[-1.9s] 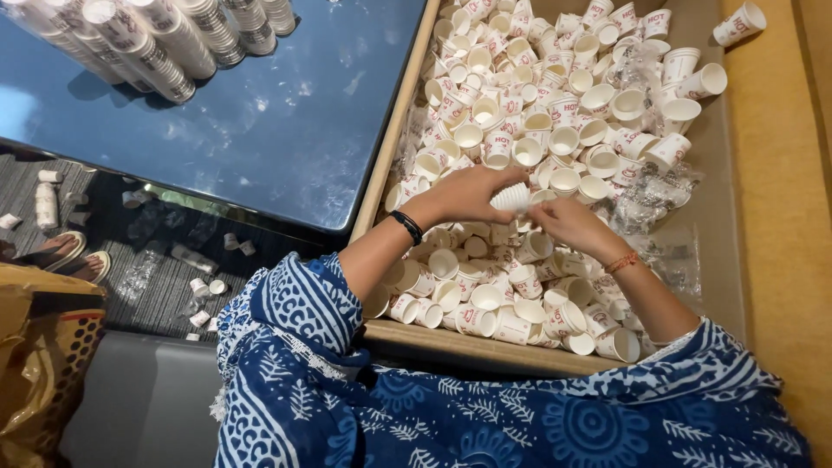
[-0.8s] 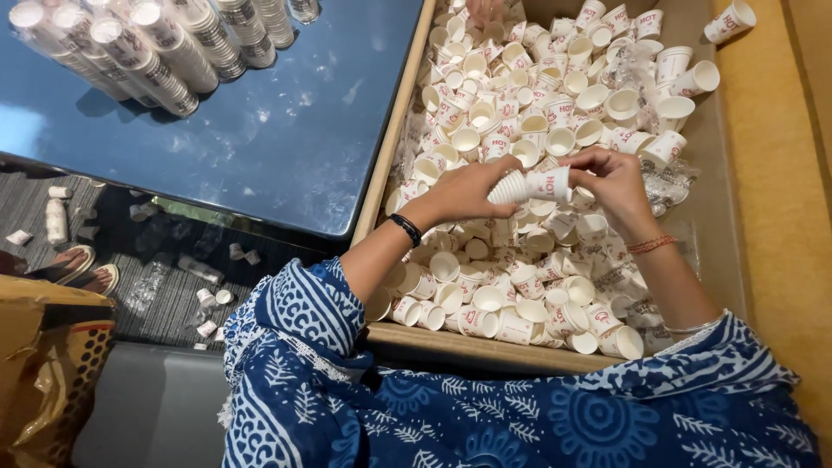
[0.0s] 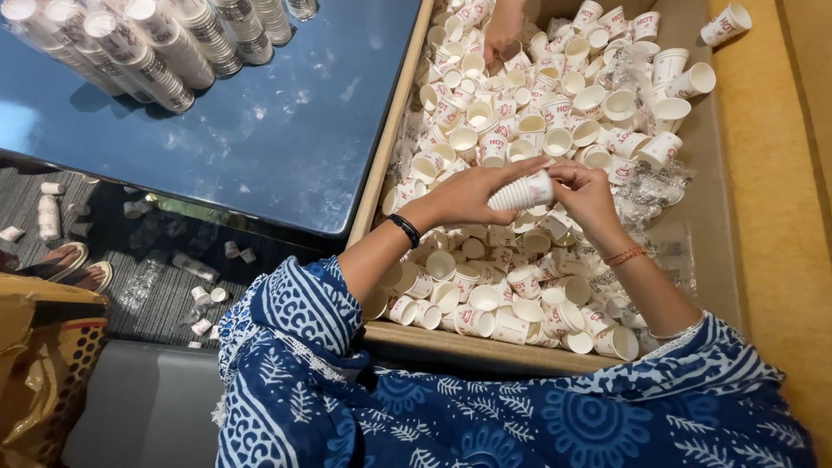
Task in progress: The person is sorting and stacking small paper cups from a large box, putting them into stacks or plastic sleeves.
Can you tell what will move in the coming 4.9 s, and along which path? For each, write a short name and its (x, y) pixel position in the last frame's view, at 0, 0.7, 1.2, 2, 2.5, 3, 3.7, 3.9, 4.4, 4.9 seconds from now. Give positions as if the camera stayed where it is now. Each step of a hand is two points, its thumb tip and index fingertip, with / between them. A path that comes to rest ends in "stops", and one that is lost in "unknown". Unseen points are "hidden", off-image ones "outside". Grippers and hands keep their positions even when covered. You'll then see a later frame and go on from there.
stack of white paper cups: (520, 194) (510, 198) (514, 201) (515, 188) (522, 188) (519, 191) (527, 182) (534, 184) (682, 121) (654, 119)
clear plastic sleeve: (647, 190) (647, 190) (647, 190) (647, 190) (647, 190) (647, 190) (647, 190) (647, 190) (608, 210) (579, 244)
white paper cup with red print: hidden (546, 223) (558, 191) hidden hidden hidden hidden hidden hidden hidden
white paper cup with red print: hidden hidden hidden (583, 168) (546, 182) hidden hidden hidden hidden hidden
left hand: (513, 219)/(541, 153) (506, 223)/(522, 173) (510, 228)/(544, 155) (504, 218)/(533, 158) (506, 221)/(541, 159) (503, 221)/(543, 158) (512, 217)/(539, 153) (518, 215)/(549, 153) (577, 215)/(588, 201) (521, 228)/(521, 228)
right hand: (549, 178)/(543, 169) (546, 215)/(550, 210) (570, 176)/(566, 167) (596, 157)/(593, 145) (594, 155)/(591, 142) (540, 232)/(541, 214) (577, 179)/(569, 192) (572, 176)/(560, 178) (743, 126)/(664, 94) (721, 128)/(663, 95)

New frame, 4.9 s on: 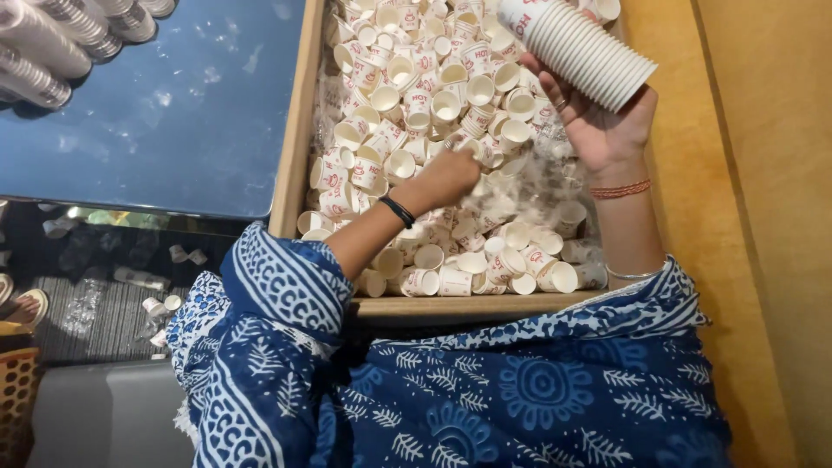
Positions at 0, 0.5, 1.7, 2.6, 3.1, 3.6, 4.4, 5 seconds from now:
stack of white paper cups: (578, 48) (585, 49) (471, 134) (422, 143) (415, 161) (470, 132) (474, 120) (213, 30)
clear plastic sleeve: (520, 189) (475, 124) (418, 76) (401, 143) (398, 161) (471, 152) (467, 124) (214, 34)
left hand: (463, 180)/(463, 180) (496, 154)/(502, 111) (450, 88)/(466, 71) (506, 156)/(496, 140) (513, 180)/(512, 164) (468, 167)/(468, 137) (456, 127)/(462, 54) (271, 72)/(230, 35)
right hand: (641, 51)/(585, 21) (656, 52)/(590, 20) (483, 141)/(474, 95) (493, 131)/(487, 113) (502, 134)/(499, 130) (512, 111)/(516, 96) (523, 98)/(527, 47) (484, 262)/(485, 257)

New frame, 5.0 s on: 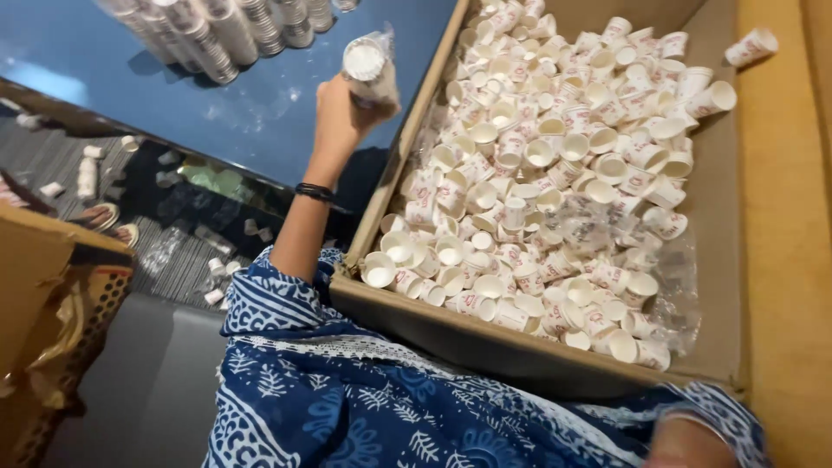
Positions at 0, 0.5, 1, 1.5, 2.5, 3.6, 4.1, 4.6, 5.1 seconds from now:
stack of white paper cups: (369, 72) (204, 99) (174, 86) (176, 81) (196, 81) stops
stack of white paper cups: hidden hidden hidden hidden hidden (536, 190) (540, 174) (525, 166) (540, 179)
clear plastic sleeve: (372, 74) (204, 99) (174, 86) (176, 81) (196, 81) stops
left hand: (398, 108)/(375, 77) (250, 128)/(210, 125) (221, 116)/(186, 119) (205, 116)/(190, 120) (524, 193)/(521, 180) (528, 206)/(531, 178) (553, 195)/(545, 155) (524, 200)/(523, 172) (551, 201)/(547, 166)
right hand: (548, 305)/(550, 301) (514, 286)/(513, 279) (565, 297)/(564, 289) (557, 294)/(553, 284) (539, 219)/(542, 199) (560, 208)/(561, 203) (554, 173)/(539, 176) (566, 218)/(559, 212) (556, 192)/(554, 196)

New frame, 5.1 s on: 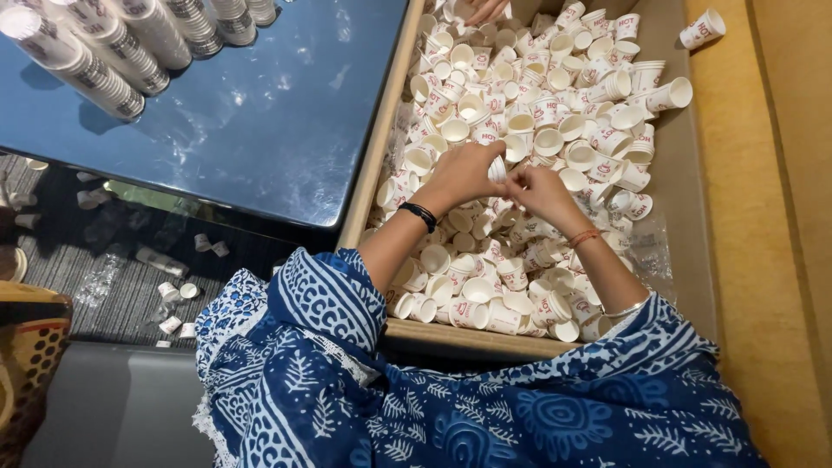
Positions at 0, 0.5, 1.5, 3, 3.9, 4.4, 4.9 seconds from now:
stack of white paper cups: (495, 169) (492, 166) (489, 168) (484, 172) (490, 163) (484, 186) (483, 184)
left hand: (508, 192)/(501, 156) (490, 206)/(497, 170) (491, 190)/(499, 146) (488, 194)/(482, 159) (492, 180)/(483, 151) (490, 220)/(482, 175) (489, 199)/(480, 171)
right hand: (510, 181)/(508, 184) (510, 193)/(509, 189) (498, 188)/(497, 184) (524, 173)/(519, 170) (473, 233)/(465, 217) (497, 181)/(487, 193) (502, 184)/(504, 158)

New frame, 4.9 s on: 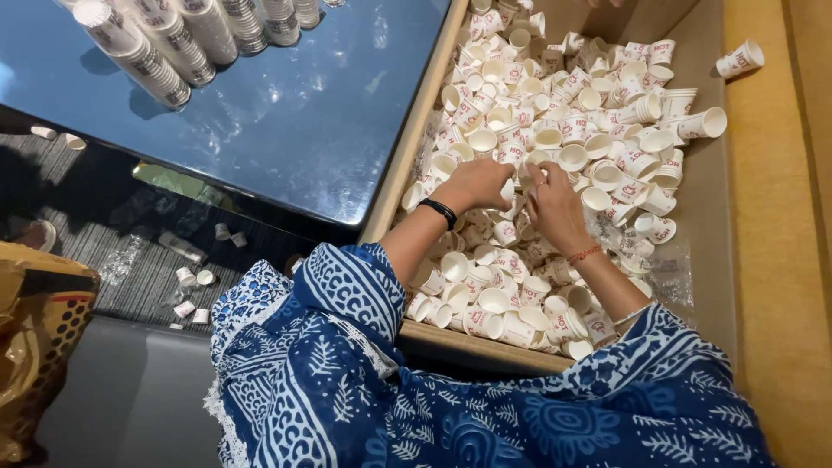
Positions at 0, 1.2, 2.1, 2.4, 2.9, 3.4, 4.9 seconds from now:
stack of white paper cups: (507, 191) (533, 179) (530, 157) (526, 170) (531, 173) (521, 158) (526, 141)
white paper cup with red print: hidden hidden (484, 271) (489, 262) (542, 171) hidden hidden
left hand: (511, 207)/(505, 179) (553, 208)/(553, 183) (552, 177)/(539, 142) (541, 190)/(536, 149) (536, 198)/(541, 156) (535, 179)/(526, 137) (549, 162)/(538, 120)
right hand: (526, 193)/(530, 167) (610, 166)/(608, 154) (494, 274)/(494, 257) (505, 262)/(505, 256) (553, 189)/(544, 183) (489, 337)/(454, 315) (490, 305)/(475, 294)

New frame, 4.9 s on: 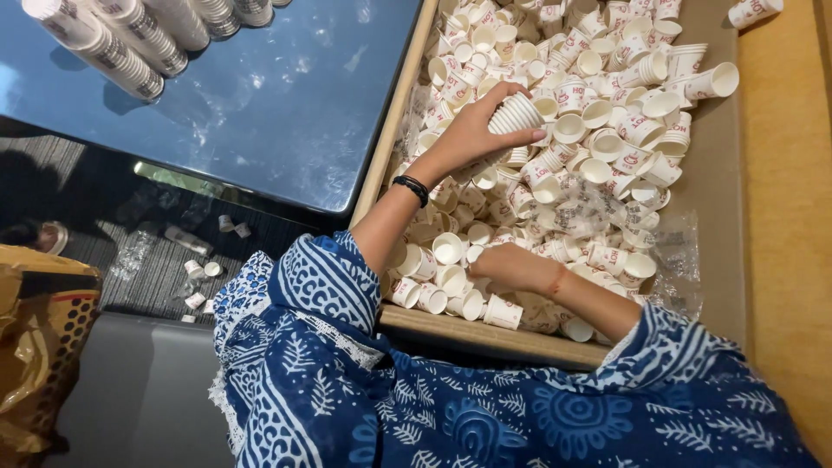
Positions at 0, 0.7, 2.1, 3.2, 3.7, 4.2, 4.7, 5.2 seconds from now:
stack of white paper cups: (515, 117) (534, 168) (532, 150) (559, 164) (646, 98) (635, 96) (623, 110) (642, 101)
clear plastic sleeve: (598, 208) (598, 208) (598, 208) (598, 208) (598, 208) (589, 210) (576, 199) (554, 199)
white paper cup with red print: hidden (580, 168) (607, 140) hidden hidden hidden hidden hidden
left hand: (540, 138)/(527, 92) (538, 193)/(557, 141) (533, 177)/(558, 130) (558, 184)/(578, 135) (534, 218)/(543, 204) (523, 207)/(526, 205) (508, 226)/(518, 192) (477, 224)/(501, 196)
right hand: (491, 289)/(476, 278) (585, 159)/(583, 148) (617, 133)/(624, 114) (576, 176)/(558, 132) (704, 108)/(656, 82) (726, 105)/(650, 78) (705, 116)/(631, 91) (710, 107)/(652, 83)

